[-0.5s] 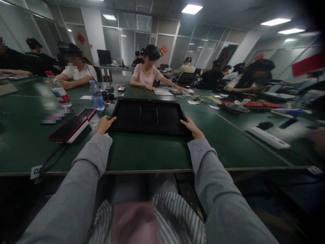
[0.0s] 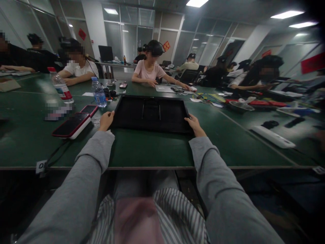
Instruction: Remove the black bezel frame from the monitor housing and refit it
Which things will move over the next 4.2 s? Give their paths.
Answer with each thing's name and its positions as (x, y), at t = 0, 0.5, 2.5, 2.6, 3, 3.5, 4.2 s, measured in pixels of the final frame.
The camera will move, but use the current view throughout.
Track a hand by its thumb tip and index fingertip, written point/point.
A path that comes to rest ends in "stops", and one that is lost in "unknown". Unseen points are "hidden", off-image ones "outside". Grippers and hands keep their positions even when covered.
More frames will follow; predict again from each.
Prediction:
black rectangular bezel frame: (151, 114) (189, 110) (157, 102) (151, 109) (150, 112) (150, 115) (151, 115)
black monitor housing panel: (151, 114) (189, 110) (225, 118) stops
left hand: (123, 112)/(123, 116) (119, 112)/(120, 113) (126, 111)/(124, 110) (125, 113)/(124, 113) (125, 116)/(124, 115) (127, 119)/(127, 118) (133, 117)/(133, 114)
right hand: (193, 116)/(194, 112) (216, 123)/(223, 117) (194, 117)/(201, 110) (194, 119)/(198, 113) (193, 121)/(195, 115) stops

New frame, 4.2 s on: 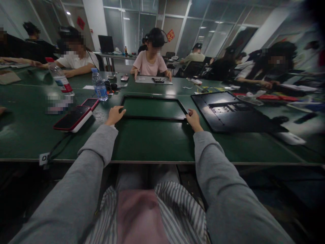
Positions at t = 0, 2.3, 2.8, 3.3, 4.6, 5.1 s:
black rectangular bezel frame: (153, 108) (151, 60) (155, 68) (160, 88) (156, 103) (154, 103)
black monitor housing panel: (232, 113) (229, 110) (190, 101) (155, 105) stops
left hand: (135, 111)/(134, 108) (135, 101)/(132, 103) (136, 102)/(133, 103) (141, 108)/(137, 106) (140, 109)/(137, 116) (129, 109)/(128, 107)
right hand: (196, 116)/(197, 110) (230, 121)/(244, 122) (199, 110)/(211, 100) (213, 102)/(209, 104) (199, 114)/(200, 109) (199, 113)/(200, 107)

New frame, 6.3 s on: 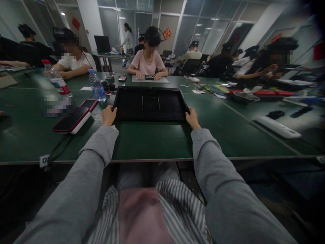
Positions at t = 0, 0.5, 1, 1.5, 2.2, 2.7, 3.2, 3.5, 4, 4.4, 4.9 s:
black rectangular bezel frame: (150, 104) (150, 104) (150, 103) (150, 103) (150, 104) (150, 104) (150, 105) (150, 104) (150, 105) (151, 107) (174, 101)
black monitor housing panel: (150, 104) (150, 104) (150, 104) (150, 104) (150, 104) (150, 104) (150, 104) (151, 106) (151, 106) (151, 107) (173, 101)
right hand: (196, 113)/(196, 107) (196, 113)/(197, 107) (196, 113)/(197, 107) (196, 113)/(197, 108) (197, 111)/(197, 108) (198, 110)/(197, 109) (197, 111)/(197, 109) (195, 111)/(197, 110) (195, 109)/(198, 108) (194, 111)/(195, 106) (210, 111)/(216, 107)

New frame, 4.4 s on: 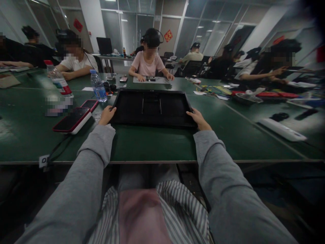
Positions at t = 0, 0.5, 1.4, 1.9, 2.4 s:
black rectangular bezel frame: (152, 108) (175, 102) (239, 104) (212, 76) (159, 92)
black monitor housing panel: (152, 108) (175, 102) (230, 109) stops
left hand: (125, 109)/(123, 108) (121, 108)/(122, 107) (123, 109)/(123, 108) (123, 109)/(123, 108) (125, 104)/(119, 99)
right hand: (195, 112)/(197, 107) (211, 112)/(217, 108) (236, 114)/(252, 102) (215, 105)/(226, 92) (201, 105)/(208, 99)

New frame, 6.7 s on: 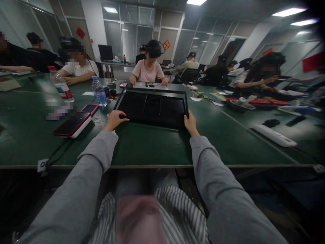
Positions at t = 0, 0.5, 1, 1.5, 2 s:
left hand: (138, 119)/(135, 117) (138, 118)/(135, 118) (130, 113)/(127, 111) (127, 114)/(124, 113) (149, 117)/(148, 111)
right hand: (195, 116)/(195, 110) (195, 118)/(197, 113) (196, 119)/(199, 114) (195, 118)/(197, 112) (167, 115)/(170, 110)

